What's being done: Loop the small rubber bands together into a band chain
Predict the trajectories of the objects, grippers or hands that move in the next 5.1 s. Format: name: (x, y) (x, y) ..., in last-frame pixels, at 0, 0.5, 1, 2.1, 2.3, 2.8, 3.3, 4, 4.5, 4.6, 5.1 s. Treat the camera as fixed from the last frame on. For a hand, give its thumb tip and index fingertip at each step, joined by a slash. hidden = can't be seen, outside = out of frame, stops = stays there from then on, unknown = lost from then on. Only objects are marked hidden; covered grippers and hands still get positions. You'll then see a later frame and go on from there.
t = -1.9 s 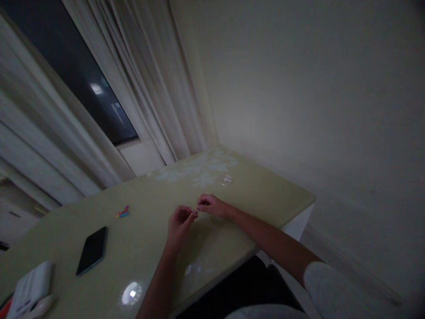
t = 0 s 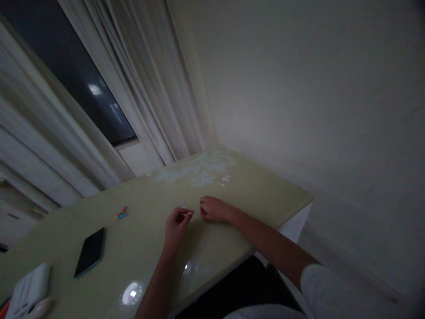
right hand: (202, 215)/(202, 215) (198, 213)/(199, 212) (193, 211)/(196, 211) (208, 200)/(207, 201) (206, 200)/(205, 201) (194, 208)/(195, 208) (193, 210)/(195, 209) (204, 203)/(203, 203) (211, 201)/(209, 202) (212, 198)/(210, 199) (218, 195)/(216, 196)

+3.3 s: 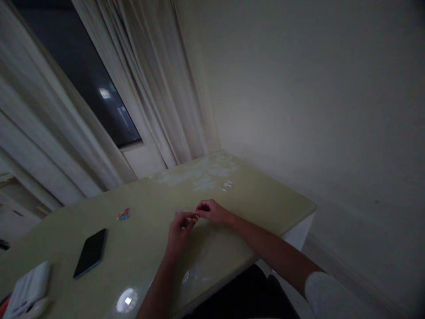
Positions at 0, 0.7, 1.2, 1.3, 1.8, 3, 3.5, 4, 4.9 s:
left hand: (195, 216)/(193, 217) (193, 215)/(192, 214) (193, 214)/(191, 215) (192, 214)/(190, 215) (191, 214)/(190, 216) (199, 219)/(197, 220) (194, 215)/(193, 215) (174, 211)/(172, 211) (185, 210)/(183, 205)
right hand: (194, 215)/(197, 214) (206, 208)/(204, 208) (213, 206)/(210, 208) (214, 203)/(212, 204) (219, 201)/(218, 201) (202, 217)/(202, 217) (199, 216)/(200, 217) (199, 214)/(200, 214) (207, 201)/(207, 201)

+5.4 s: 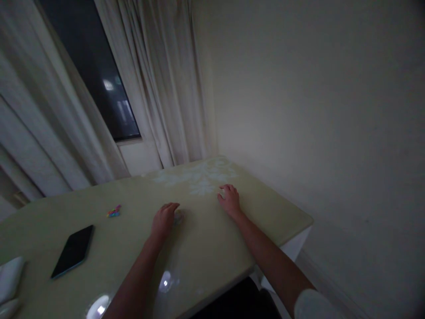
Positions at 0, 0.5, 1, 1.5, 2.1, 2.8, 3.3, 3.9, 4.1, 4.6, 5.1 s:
clear plastic box: (177, 218) (184, 223) (193, 224) (192, 222) (196, 220) (195, 221) stops
bunch of small white clips: (223, 194) (221, 197) (218, 201) (198, 218) (199, 216) hidden hidden hidden hidden hidden hidden
left hand: (180, 210)/(179, 206) (188, 220)/(185, 208) (196, 229)/(193, 210) (198, 228)/(195, 212) (197, 226)/(194, 212) (196, 228)/(194, 213) (196, 229)/(193, 212) (195, 229)/(196, 216) (195, 228)/(195, 216) (192, 228)/(190, 219) (195, 231)/(192, 218)
right hand: (218, 196)/(218, 190) (220, 199)/(221, 193) (213, 206)/(217, 199) (193, 230)/(196, 216) (192, 225)/(196, 213) (193, 224)/(194, 213) (193, 230)/(191, 213) (198, 230)/(192, 218) (197, 231)/(191, 220) stops

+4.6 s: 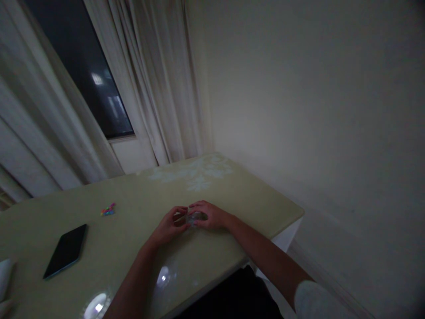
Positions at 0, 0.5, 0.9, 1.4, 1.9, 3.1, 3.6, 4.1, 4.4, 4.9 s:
clear plastic box: (193, 218) (191, 217) (192, 219) (193, 218) (192, 216) (193, 218) (192, 217) (194, 213) (211, 192) (217, 187)
left hand: (189, 222)/(187, 214) (192, 225)/(188, 213) (192, 226)/(191, 211) (193, 226)/(195, 213) (192, 224)/(191, 209) (192, 224)/(191, 212) (192, 224)/(191, 213) (191, 222)/(195, 210) (189, 218)/(192, 205) unknown
right hand: (194, 225)/(187, 215) (192, 227)/(187, 213) (191, 226)/(188, 217) (193, 225)/(189, 217) (194, 225)/(191, 213) (197, 225)/(196, 215) (196, 226)/(194, 217) (195, 220)/(193, 214) (211, 193)/(207, 192) (171, 222)/(170, 214)

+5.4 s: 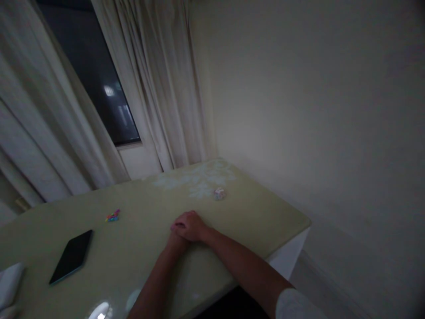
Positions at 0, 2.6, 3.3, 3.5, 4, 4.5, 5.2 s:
clear plastic box: (219, 193) (219, 193) (216, 192) (200, 203) (191, 216) stops
left hand: (197, 226)/(196, 219) (199, 225)/(198, 218) (197, 222)/(196, 212) (196, 223)/(192, 210) (192, 223)/(188, 214) (195, 229)/(190, 216) (192, 229)/(187, 209)
right hand: (172, 229)/(172, 228) (173, 222)/(174, 219) (203, 202)/(204, 196) (185, 213)/(190, 211) (188, 227)/(187, 222) (196, 232)/(191, 212) (196, 226)/(195, 205)

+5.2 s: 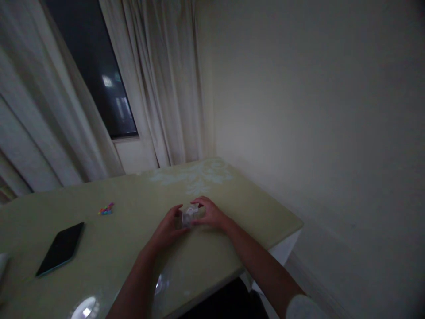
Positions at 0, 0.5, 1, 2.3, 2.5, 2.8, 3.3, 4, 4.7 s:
clear plastic box: (188, 216) (175, 211) hidden (162, 204) (162, 215) (165, 221) (166, 224) stops
bunch of small white clips: (193, 210) (204, 204) (214, 200) stops
bunch of small rubber bands: hidden hidden hidden hidden (190, 230) (189, 223) (191, 223) (192, 224) (189, 220)
left hand: (188, 226)/(183, 207) (178, 214)/(176, 198) (175, 219)/(189, 208) (168, 204)/(159, 197) (164, 215)/(157, 207) (164, 223)/(158, 213) unknown
right hand: (191, 224)/(192, 203) (197, 207)/(198, 195) (179, 220)/(179, 213) (175, 221)/(181, 222) (176, 216)/(185, 222) (180, 207)/(184, 216) (186, 238)/(187, 213) (193, 215)/(188, 213) (191, 228)/(191, 228)

